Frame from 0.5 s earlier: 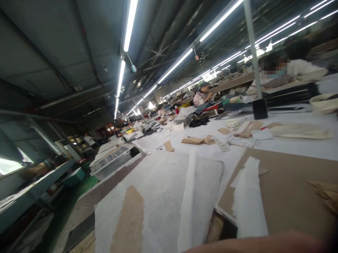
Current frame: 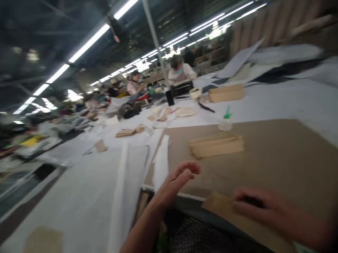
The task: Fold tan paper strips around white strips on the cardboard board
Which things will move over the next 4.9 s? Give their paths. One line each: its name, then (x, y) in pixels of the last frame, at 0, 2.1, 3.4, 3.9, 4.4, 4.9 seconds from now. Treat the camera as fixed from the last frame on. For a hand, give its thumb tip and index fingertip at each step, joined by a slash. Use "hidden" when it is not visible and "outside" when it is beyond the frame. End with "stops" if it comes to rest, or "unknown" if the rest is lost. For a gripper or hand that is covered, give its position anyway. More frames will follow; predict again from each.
tan paper strip: (246, 224) (235, 191) stops
white strip: (161, 166) (164, 169) (219, 200) (265, 250) (234, 203) (230, 194)
left hand: (198, 174)/(204, 169) (160, 174)/(161, 178) unknown
right hand: (236, 203)/(239, 212) (197, 181)/(187, 180) (234, 177)/(209, 189) (275, 238)/(277, 252) (288, 209)/(291, 220) (273, 201)/(281, 206)

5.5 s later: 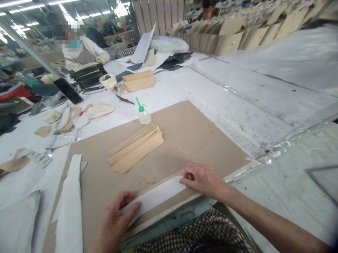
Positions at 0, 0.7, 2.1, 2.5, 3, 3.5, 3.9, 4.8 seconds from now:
left hand: (138, 202)/(133, 200) (121, 210)/(119, 202) (121, 229)/(135, 209) (133, 224)/(142, 208) (150, 215)/(155, 203) (176, 194)/(180, 186) (179, 194)/(183, 184) (181, 194)/(182, 183)
right hand: (183, 179)/(187, 181) (178, 180)/(187, 177) (189, 175)/(180, 179) (173, 213)/(161, 201) (204, 187)/(192, 184) (196, 179)/(185, 178) (197, 182)/(186, 185) (196, 182)/(181, 182)

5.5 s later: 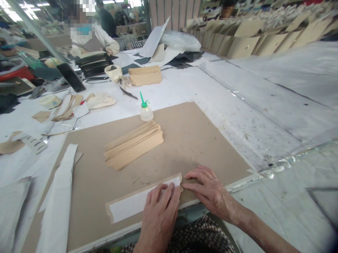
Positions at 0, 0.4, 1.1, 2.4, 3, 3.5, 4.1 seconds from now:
right hand: (196, 187)/(183, 188) (195, 188)/(184, 190) (194, 188)/(178, 187) (191, 191)/(184, 199) (191, 186)/(180, 184) (192, 185)/(179, 183) (189, 179)/(175, 175)

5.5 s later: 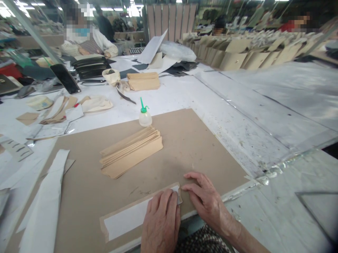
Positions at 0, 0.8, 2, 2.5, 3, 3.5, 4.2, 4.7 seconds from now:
tan paper strip: (142, 212) (142, 212) (145, 207) stops
left hand: (176, 205)/(178, 194) (175, 205)/(178, 194) (125, 217)/(127, 210) (120, 222)/(119, 201) (104, 224)/(108, 207) (94, 240)/(97, 212) (94, 248)/(103, 236) (93, 252)/(105, 233)

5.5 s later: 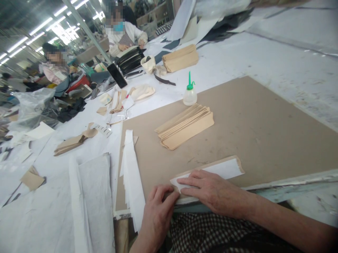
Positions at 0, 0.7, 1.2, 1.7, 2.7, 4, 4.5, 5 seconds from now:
tan paper strip: (207, 176) (207, 174) (206, 174) (207, 173) (207, 174) (208, 174) (213, 184) (212, 185)
white strip: (207, 176) (207, 174) (206, 174) (207, 174) (207, 174) (208, 175) (214, 184) (212, 187)
left hand: (171, 200)/(179, 194) (168, 196)/(176, 185) (167, 184)/(169, 182) (168, 184)/(171, 179) (169, 189)/(173, 182) (172, 191)/(174, 182) (174, 191)/(170, 178) (184, 195)/(181, 175)
right hand: (195, 195)/(183, 194) (194, 194)/(180, 190) (185, 192)/(176, 185) (185, 192)/(176, 184) (186, 191)/(175, 183) (187, 192)/(176, 185) (187, 191)/(184, 178) (194, 195)/(189, 186)

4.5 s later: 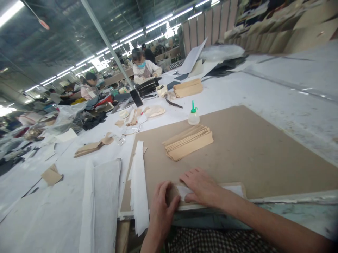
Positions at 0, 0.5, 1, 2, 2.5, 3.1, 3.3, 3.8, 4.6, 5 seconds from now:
tan paper strip: (210, 193) (208, 195) (207, 194) (208, 192) (208, 193) (212, 196) (212, 198) (218, 195) (219, 193) (222, 193)
white strip: (210, 193) (208, 195) (207, 194) (208, 192) (208, 194) (212, 196) (212, 198) (218, 196) (219, 194) (222, 194)
left hand: (175, 196)/(172, 184) (183, 200)/(182, 183) (172, 190)/(173, 193) (174, 200)/(177, 195) (178, 192)/(180, 192) (190, 198)/(196, 188) (194, 200)/(198, 196) (211, 196)/(221, 190) (239, 188)/(243, 184) (244, 187)/(250, 185)
right hand: (186, 198)/(184, 186) (192, 201)/(189, 193) (186, 194)/(182, 191) (185, 194)/(181, 192) (199, 188)/(193, 187) (213, 194)/(206, 189) (218, 193)/(212, 189) (237, 192)/(232, 188) (265, 199)/(252, 192) (269, 199)/(254, 191)

